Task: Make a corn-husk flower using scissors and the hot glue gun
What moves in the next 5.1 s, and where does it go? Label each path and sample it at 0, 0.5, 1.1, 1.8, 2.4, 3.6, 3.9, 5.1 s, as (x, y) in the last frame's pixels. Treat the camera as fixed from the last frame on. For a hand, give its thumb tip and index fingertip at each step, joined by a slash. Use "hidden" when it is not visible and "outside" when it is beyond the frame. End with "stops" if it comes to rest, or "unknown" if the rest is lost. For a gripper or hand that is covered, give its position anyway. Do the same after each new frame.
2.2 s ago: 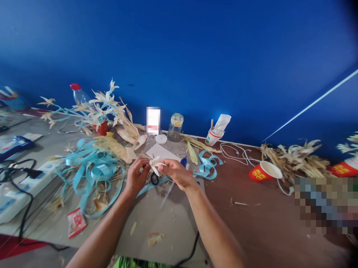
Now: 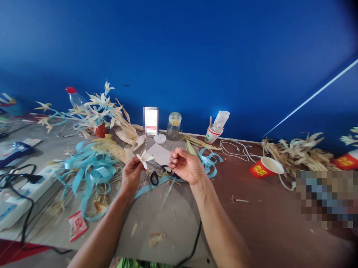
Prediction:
corn-husk flower: (144, 159) (143, 155) (142, 155) (148, 159) (146, 157) (145, 157) (149, 156) (155, 167)
thin wooden stick: (167, 175) (162, 171) (166, 160) (170, 147) (168, 150) (156, 144) (161, 147) hidden
left hand: (146, 163)/(144, 164) (147, 162)/(144, 161) (144, 163)/(141, 163) (153, 167)/(153, 165) (150, 164)/(149, 166) (148, 163)/(146, 165) (151, 164)/(148, 166) (150, 169)/(151, 168)
right hand: (177, 151)/(178, 156) (168, 165)/(165, 168) (152, 163)/(150, 166) (176, 137)/(178, 140) (175, 144)/(176, 147) (185, 149)/(180, 140) (178, 149)/(173, 144) (157, 164)/(155, 168)

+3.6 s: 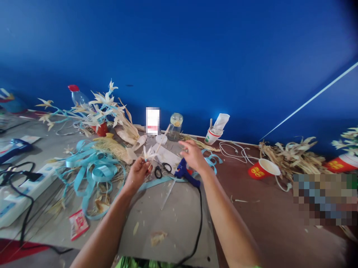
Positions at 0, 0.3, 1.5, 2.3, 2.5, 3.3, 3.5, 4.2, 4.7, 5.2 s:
corn-husk flower: (148, 156) (152, 156) (158, 166) (160, 169) (161, 170) (154, 163) (151, 158) (157, 165) (157, 171) (160, 172)
thin wooden stick: (160, 144) (164, 147) hidden hidden hidden (187, 171) (187, 177) hidden hidden hidden
left hand: (151, 162)/(149, 165) (154, 164)/(151, 166) (152, 168)/(154, 167) (154, 170)/(155, 170) (154, 170)/(155, 170) (150, 167)/(149, 168) (149, 165)/(146, 166) (155, 169)/(151, 169) (160, 173)/(161, 173) (159, 173)/(161, 174)
right hand: (187, 150)/(182, 141) (181, 149)/(176, 145) (161, 164)/(159, 168) (157, 164)/(160, 170) (157, 164)/(160, 170) (176, 152)/(180, 159) (172, 153)/(173, 162) (168, 158)/(168, 164) (166, 161)/(168, 165) (162, 165)/(164, 170)

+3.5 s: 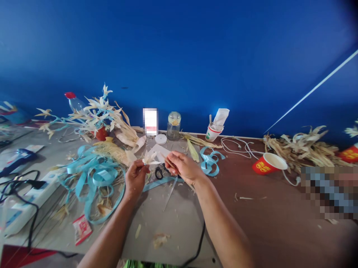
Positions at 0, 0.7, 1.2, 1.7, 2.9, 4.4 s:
corn-husk flower: (150, 159) (156, 166) (156, 173) (158, 173) (160, 169) (160, 173)
left hand: (148, 167)/(145, 169) (154, 170)/(151, 171) (159, 174)/(161, 174) (158, 174)/(161, 175) (156, 172)/(157, 171) (155, 175)/(156, 174)
right hand: (169, 153)/(171, 163) (165, 158)/(166, 165) (164, 162)/(166, 166) (159, 166)/(162, 172) (163, 164)/(167, 163) (158, 168)/(167, 180)

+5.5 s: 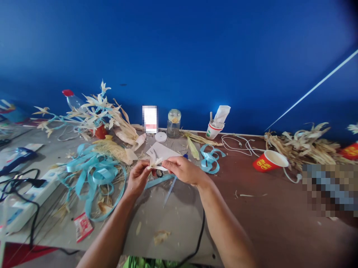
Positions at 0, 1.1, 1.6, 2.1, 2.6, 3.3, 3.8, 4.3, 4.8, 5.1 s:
corn-husk flower: (155, 165) (160, 170) (147, 158) (155, 165) (156, 166) (161, 173) (163, 176) (151, 167) (147, 159) (151, 163)
left hand: (150, 168)/(151, 167) (153, 171)/(156, 172) (145, 164)/(145, 163) (153, 169)/(153, 168) (154, 170)/(155, 170) (156, 174)/(158, 175) (157, 176)/(161, 177) (149, 169)/(149, 169) (147, 165)/(146, 164) (150, 167)/(150, 166)
right hand: (161, 163)/(170, 174) (169, 161)/(175, 175) (164, 157)/(162, 167) (162, 164)/(164, 172) (160, 167)/(163, 177) (160, 167)/(171, 178) (167, 170)/(180, 184) (183, 162)/(191, 180) (154, 161)/(156, 173) (156, 159)/(157, 174)

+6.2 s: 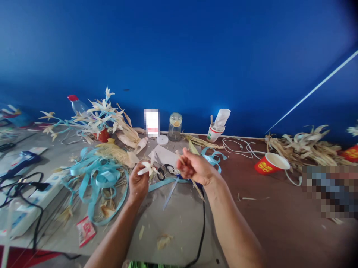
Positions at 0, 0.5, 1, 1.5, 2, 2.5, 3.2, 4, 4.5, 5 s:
corn-husk flower: (149, 167) (149, 167) (152, 172) (154, 172) (146, 166) (149, 166) (154, 169) (159, 174) (152, 168) (155, 173)
thin wooden stick: (190, 176) (187, 181) (185, 186) (182, 191) (188, 181) (179, 184) (194, 174) (190, 174) (188, 173) (181, 182)
left hand: (150, 169)/(149, 166) (151, 169)/(148, 166) (156, 173)/(152, 170) (153, 173)/(152, 172) (146, 168)/(144, 166) (148, 168)/(144, 168) (150, 171)/(150, 171) (154, 173)/(153, 173) (153, 170)/(149, 169) (158, 174)/(156, 171)
right hand: (181, 149)/(180, 167) (155, 168)/(162, 178) (156, 164)/(161, 181) (159, 166)/(166, 182) (174, 154)/(176, 172) (158, 164)/(161, 176) (160, 166)/(163, 176) (162, 165)/(172, 178) (176, 153)/(172, 158) (159, 168)/(161, 168)

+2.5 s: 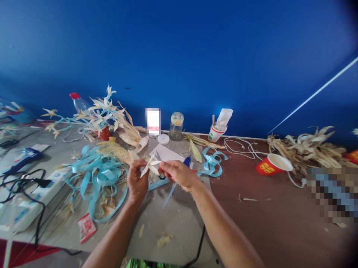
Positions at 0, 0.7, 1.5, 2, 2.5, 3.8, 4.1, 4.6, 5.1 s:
corn-husk flower: (150, 165) (154, 168) (160, 173) (153, 167) (155, 172) (154, 171) (158, 173) stops
thin wooden stick: (180, 184) (195, 174) (191, 174) (189, 173) (182, 182) (183, 176) (181, 180) (179, 187) (183, 179)
left hand: (149, 167)/(145, 167) (151, 170)/(150, 170) (155, 172)/(154, 172) (154, 169)/(150, 167) (158, 173)/(156, 171) (158, 175)/(156, 170) (159, 176)/(160, 172) (156, 173)/(159, 169) (157, 173)/(160, 171)
right hand: (159, 163)/(161, 175) (161, 166)/(164, 175) (163, 164)/(173, 178) (177, 152)/(173, 158) (160, 167)/(162, 167) (169, 156)/(168, 158) (159, 168)/(163, 170) (162, 161)/(166, 163) (165, 164)/(169, 167)

